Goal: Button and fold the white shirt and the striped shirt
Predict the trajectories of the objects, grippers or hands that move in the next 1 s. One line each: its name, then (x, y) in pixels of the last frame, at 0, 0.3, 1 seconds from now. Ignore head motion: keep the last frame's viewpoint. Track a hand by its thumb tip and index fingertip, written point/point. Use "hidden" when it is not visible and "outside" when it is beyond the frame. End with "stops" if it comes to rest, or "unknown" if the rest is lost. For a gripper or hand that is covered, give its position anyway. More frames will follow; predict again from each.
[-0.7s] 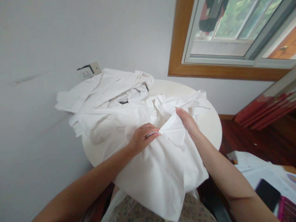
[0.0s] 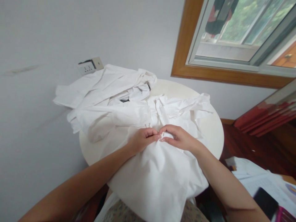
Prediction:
left hand: (161, 136)/(156, 141) (160, 137)/(159, 140) (155, 137)/(157, 141)
right hand: (162, 140)/(159, 136) (162, 138)/(162, 138) (161, 143)/(160, 142)

